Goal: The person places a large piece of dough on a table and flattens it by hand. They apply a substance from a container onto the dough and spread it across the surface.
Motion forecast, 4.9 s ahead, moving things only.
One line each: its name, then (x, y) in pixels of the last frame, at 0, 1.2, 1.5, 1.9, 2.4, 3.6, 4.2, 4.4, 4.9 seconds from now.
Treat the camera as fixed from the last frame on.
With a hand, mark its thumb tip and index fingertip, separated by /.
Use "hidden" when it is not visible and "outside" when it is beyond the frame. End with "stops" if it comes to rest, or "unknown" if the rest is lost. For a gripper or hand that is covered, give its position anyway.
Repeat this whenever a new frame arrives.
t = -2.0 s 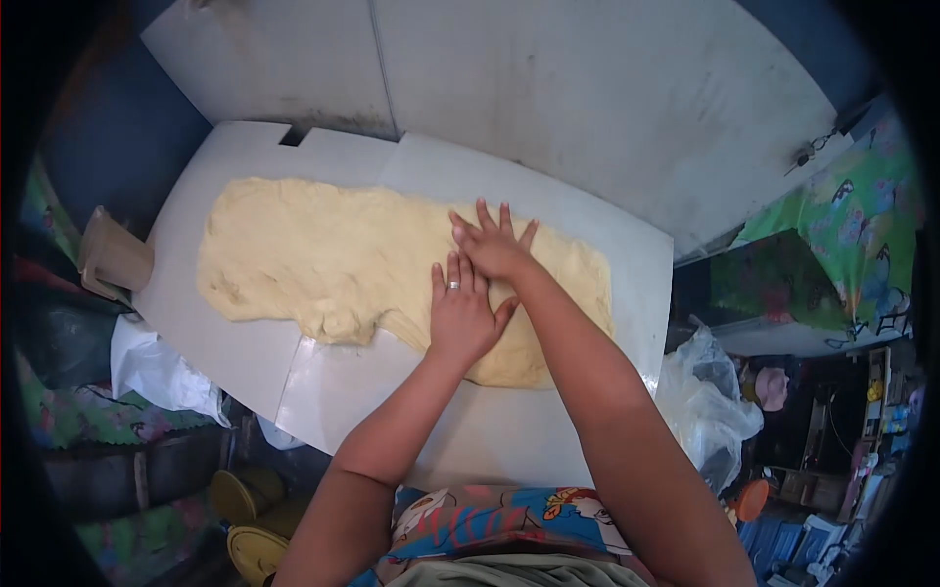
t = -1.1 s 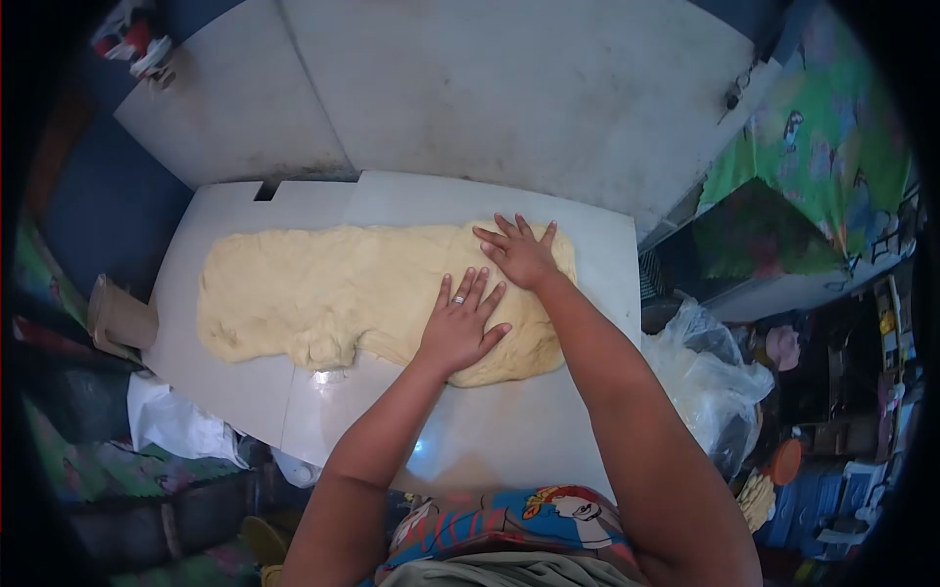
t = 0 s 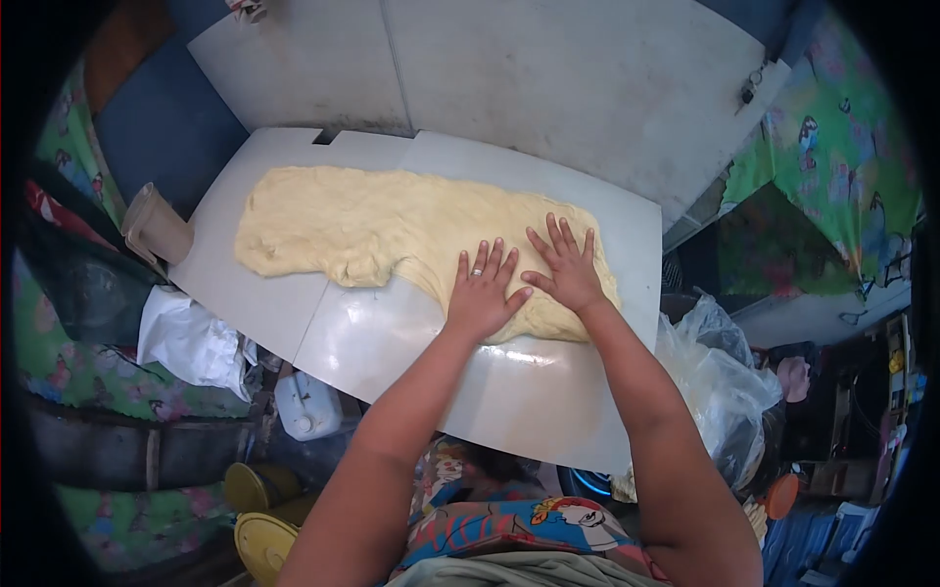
large pale yellow dough: (419, 235) (435, 234) (427, 233) (411, 229) (409, 238) (392, 233) (365, 224) stops
left hand: (527, 289)/(511, 248) (561, 321)/(542, 276) (530, 301)/(520, 269) (484, 232)/(465, 200) (469, 257)/(463, 219) (438, 312)/(430, 268) (372, 232)/(366, 208) (372, 238)/(366, 209) (358, 281)/(366, 232)
right hand: (524, 275)/(535, 226) (521, 220)/(536, 198) (526, 217)/(539, 191) (548, 216)/(568, 197) (461, 239)/(487, 208) (457, 292)/(478, 259) (367, 225)/(379, 193) (371, 243)/(387, 209) (372, 287)/(384, 240)

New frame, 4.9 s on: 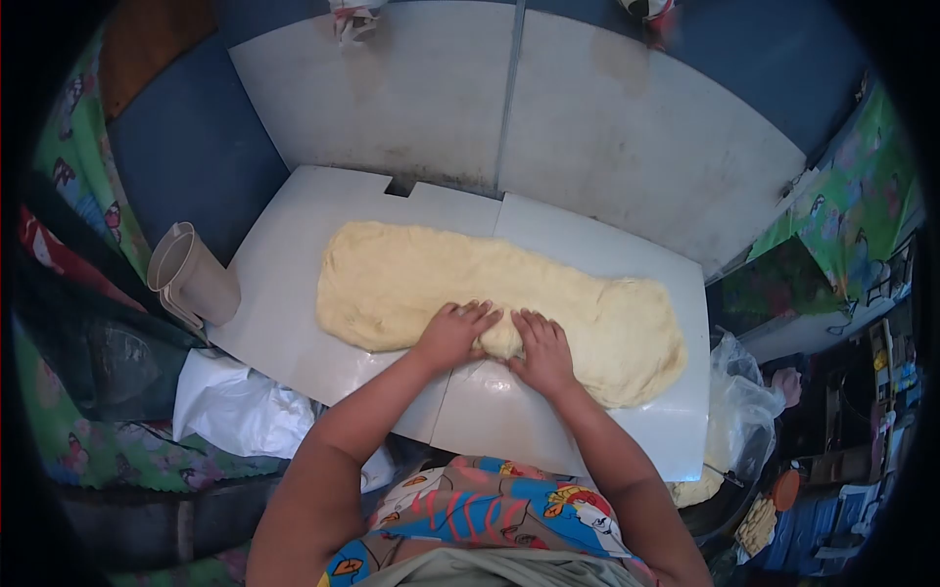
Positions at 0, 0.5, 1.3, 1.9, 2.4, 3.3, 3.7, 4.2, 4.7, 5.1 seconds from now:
large pale yellow dough: (496, 296) (502, 294) (490, 315) (506, 318) (483, 316) (443, 326) (445, 315) (444, 315) (436, 316) (449, 313)
left hand: (490, 356)/(500, 308) (488, 315)/(490, 287) (429, 437)/(458, 403) (410, 370)/(410, 324) (410, 365)/(407, 333) (343, 414)/(353, 385) (335, 346)/(353, 326) (334, 325)/(349, 305) (287, 365)/(295, 353) (339, 242)/(331, 243)
right hand: (503, 360)/(516, 315) (504, 338)/(520, 293) (526, 423)/(518, 404) (415, 392)/(424, 335) (411, 359)/(422, 326) (410, 435)/(406, 395) (335, 367)/(345, 329) (365, 334)/(376, 324) (335, 430)/(326, 379) (341, 431)/(324, 379)

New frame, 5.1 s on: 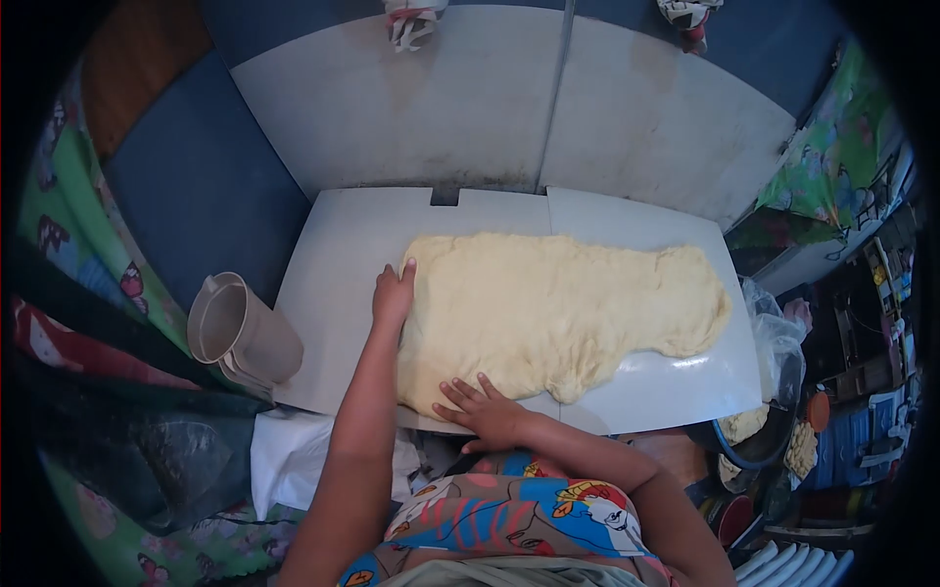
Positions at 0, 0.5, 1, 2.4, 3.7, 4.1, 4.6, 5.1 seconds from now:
large pale yellow dough: (546, 308) (552, 307) (542, 292) (555, 299) (574, 296) (582, 302) (590, 297) (604, 300)
left hand: (409, 262)/(392, 265) (415, 244)/(405, 261) (426, 257)/(413, 251) (533, 262)/(518, 230) (579, 256)/(571, 225) (645, 274)/(632, 254) (673, 274)/(658, 250) (673, 275)/(661, 253)
right hand: (468, 451)/(435, 405) (469, 296)/(464, 282) (454, 253)/(467, 242) (541, 222)/(529, 223) (626, 250)/(647, 240) (634, 237)/(643, 235) (674, 254)/(682, 247) (688, 261)/(690, 258)

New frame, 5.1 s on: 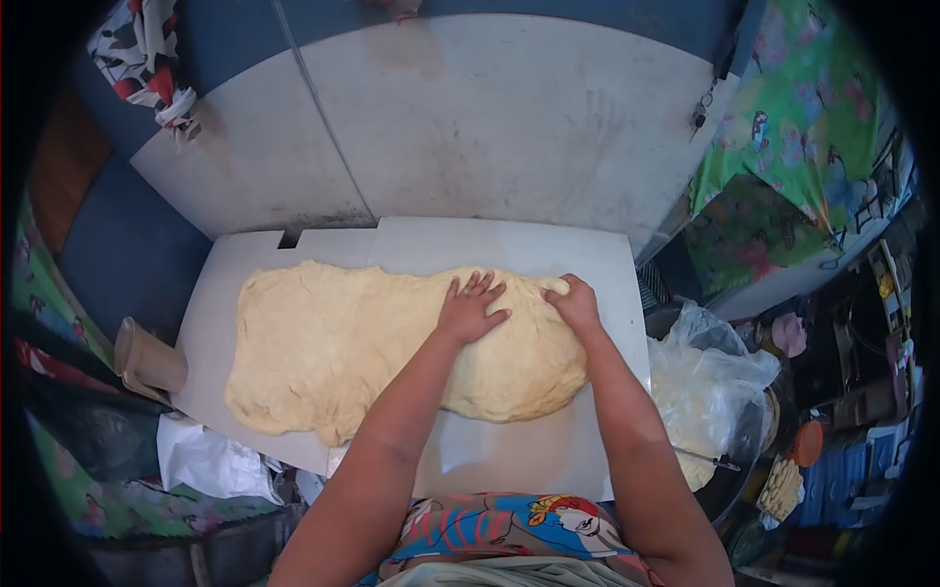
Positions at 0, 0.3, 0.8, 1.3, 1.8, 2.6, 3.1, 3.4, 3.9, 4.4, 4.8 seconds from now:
large pale yellow dough: (407, 346) (414, 342) (419, 342) (428, 340) (425, 340) (397, 347) (384, 355) (375, 350) (371, 355) (357, 355) (348, 354)
left hand: (509, 316)/(502, 286) (531, 324)/(518, 289) (523, 266)/(523, 252) (464, 298)/(446, 271) (461, 280)/(447, 243) (389, 357)/(359, 328) (383, 444)/(346, 404) (338, 439)/(323, 407) (336, 473)/(327, 444) (309, 443)/(302, 409) (310, 414)/(302, 394)
right hand: (544, 294)/(556, 288) (586, 274)/(588, 263) (579, 279)/(587, 241) (529, 304)/(544, 272) (463, 296)/(477, 264) (461, 302)/(464, 284) (392, 441)/(367, 384) (396, 400)/(381, 384) (459, 444)/(438, 429) (411, 447)/(394, 408) (316, 437)/(307, 403)

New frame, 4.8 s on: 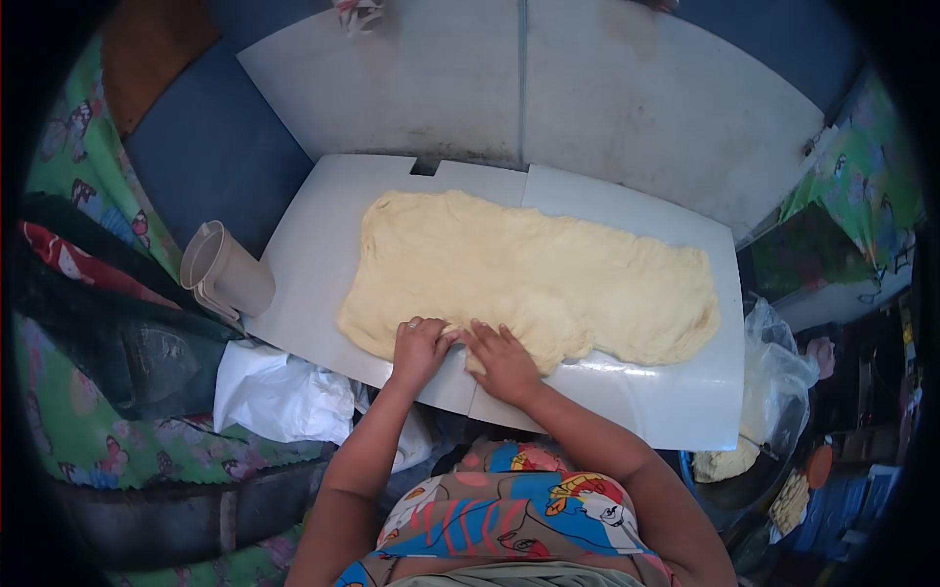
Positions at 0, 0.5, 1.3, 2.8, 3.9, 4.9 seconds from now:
large pale yellow dough: (517, 285) (510, 289) (511, 291) (558, 285) (571, 296) (597, 312)
left hand: (453, 347)/(447, 324) (435, 391)/(438, 370) (440, 372)/(429, 333) (548, 349)/(544, 323) (608, 337)/(608, 311) (606, 431)/(609, 383)
right hand: (466, 371)/(463, 332) (497, 374)/(492, 348) (425, 398)/(437, 349) (565, 336)/(553, 308) (622, 337)/(626, 315) (656, 429)/(660, 387)

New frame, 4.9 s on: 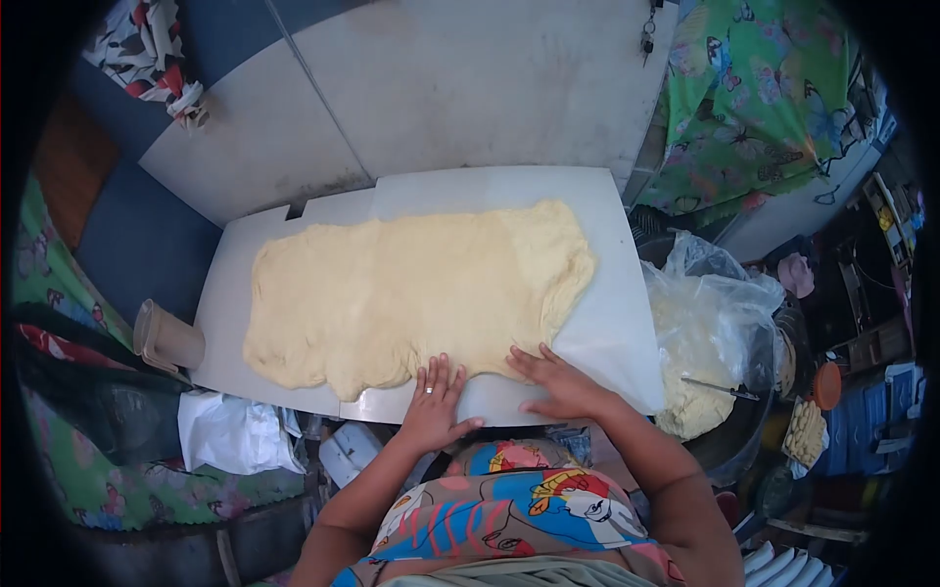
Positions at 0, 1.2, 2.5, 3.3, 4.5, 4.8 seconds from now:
large pale yellow dough: (419, 296) (451, 271) (422, 287) (415, 289) (391, 290) (387, 294)
left hand: (475, 414)/(459, 364) (542, 338)/(544, 311) (545, 299)/(531, 285) (500, 207)/(493, 187) (399, 236)/(374, 216) (395, 300)/(366, 278)
right hand: (525, 404)/(514, 358) (606, 313)/(583, 294) (521, 245)/(534, 217) (524, 215)/(543, 194) (442, 243)/(448, 210) (451, 215)/(463, 182)

